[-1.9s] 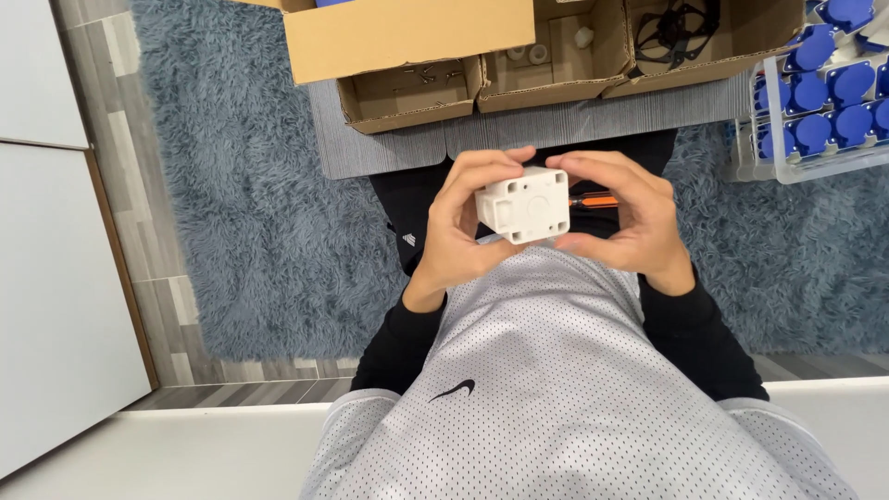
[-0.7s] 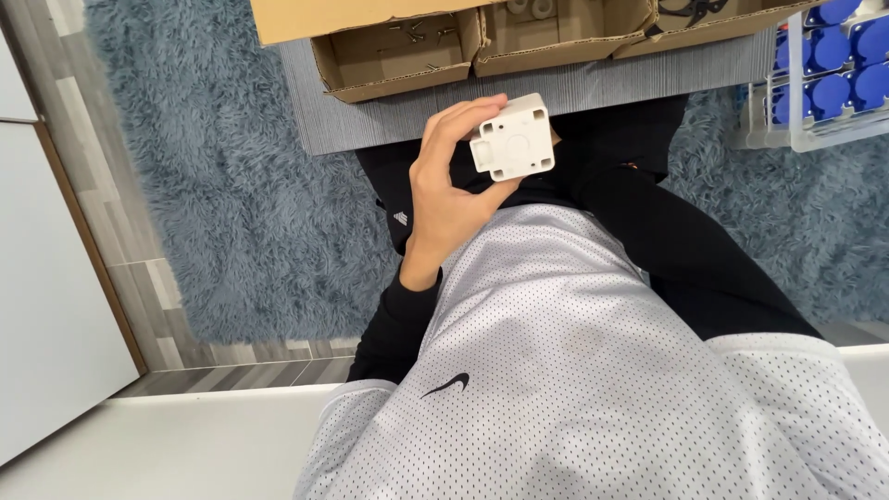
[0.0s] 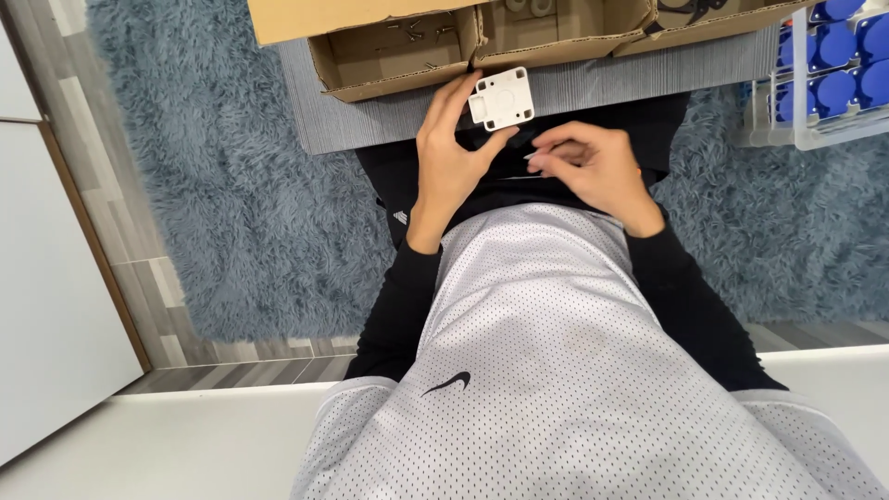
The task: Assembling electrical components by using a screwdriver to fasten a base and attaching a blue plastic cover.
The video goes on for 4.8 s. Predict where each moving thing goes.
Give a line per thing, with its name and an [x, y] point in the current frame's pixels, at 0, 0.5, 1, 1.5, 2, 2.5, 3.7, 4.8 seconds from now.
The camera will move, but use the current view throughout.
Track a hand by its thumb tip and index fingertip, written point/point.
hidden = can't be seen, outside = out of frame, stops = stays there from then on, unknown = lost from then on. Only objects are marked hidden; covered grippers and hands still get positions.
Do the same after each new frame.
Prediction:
small pale triangular piece: [535, 154] [529, 134] hidden hidden hidden hidden hidden hidden
left hand: [511, 127]/[477, 73] [527, 148]/[530, 129] [504, 125]/[505, 121] [504, 119]/[506, 111] [511, 116]/[514, 112] stops
right hand: [532, 162]/[534, 146] [529, 137]/[529, 121] [514, 132]/[528, 84] [503, 129]/[530, 110] [504, 135]/[528, 112] [508, 134]/[525, 117] [511, 131]/[527, 111] [515, 131]/[528, 112]

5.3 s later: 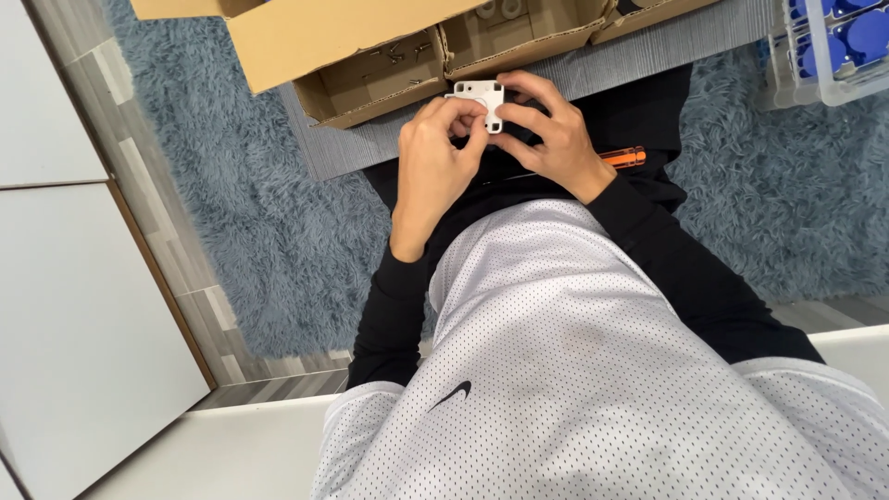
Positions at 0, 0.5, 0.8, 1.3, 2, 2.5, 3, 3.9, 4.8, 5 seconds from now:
white socket housing: [478, 106] [479, 106] [479, 106] [478, 107] [480, 115] [484, 125] stops
left hand: [478, 123]/[484, 119] [481, 125]/[487, 125] [483, 124]/[489, 123] [474, 133]/[480, 129] [472, 132]/[475, 128] [461, 128]/[465, 122] [469, 118]/[471, 109] [468, 118]/[471, 109] [472, 119]/[476, 111] [466, 125]/[471, 118]
right hand: [488, 132]/[497, 111] [489, 131]/[498, 112] [489, 131]/[498, 112] [488, 132]/[498, 111] [488, 137]/[498, 122] [493, 140]/[504, 134] stops

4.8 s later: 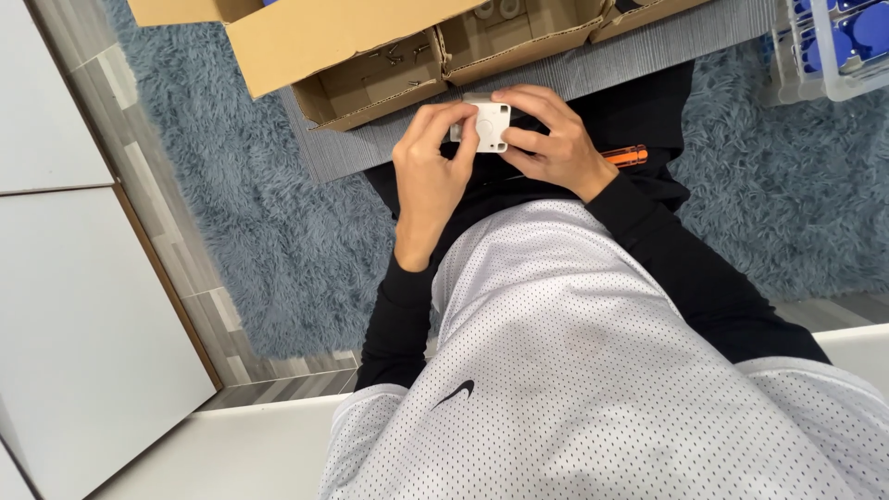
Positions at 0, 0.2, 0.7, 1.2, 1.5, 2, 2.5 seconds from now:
white socket housing: [483, 125] [484, 126] [479, 124] [480, 123] [481, 119] [516, 119] [508, 147]
left hand: [471, 119]/[474, 110] [464, 124]/[470, 118] [468, 146]/[471, 138] [479, 154]/[482, 152] [456, 138]/[460, 135] [441, 126]/[434, 118] [523, 180]/[477, 91]
right hand: [491, 139]/[504, 136] [491, 140]/[502, 136] [488, 142]/[499, 131] [489, 138]/[499, 132] [490, 137]/[502, 123] [517, 148]/[550, 93] [497, 179]/[518, 110]

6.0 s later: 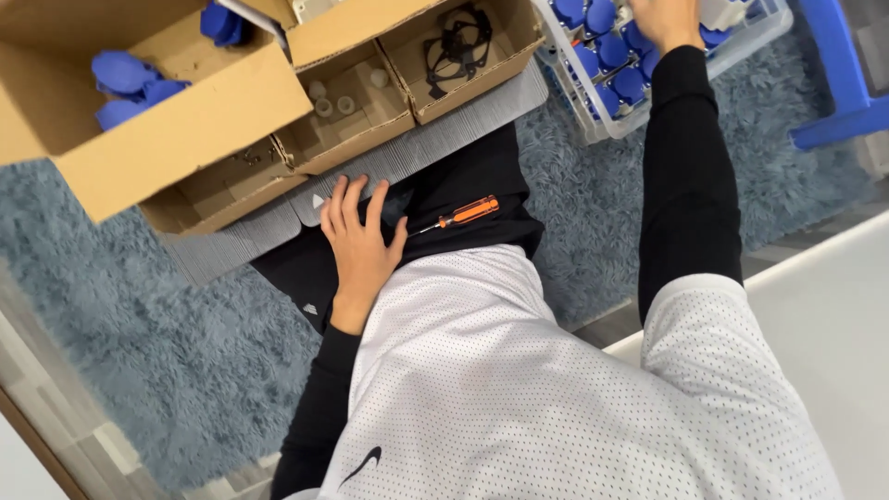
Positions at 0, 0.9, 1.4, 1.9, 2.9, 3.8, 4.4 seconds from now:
white socket housing with blue cover: [725, 11] [530, 130] [453, 177] [360, 232] stops
left hand: [402, 217]/[387, 184] [389, 228]/[371, 197] [358, 255]/[331, 226] [347, 245]/[337, 222] [338, 253]/[352, 244] [361, 246]/[344, 228] [353, 244]/[348, 228]

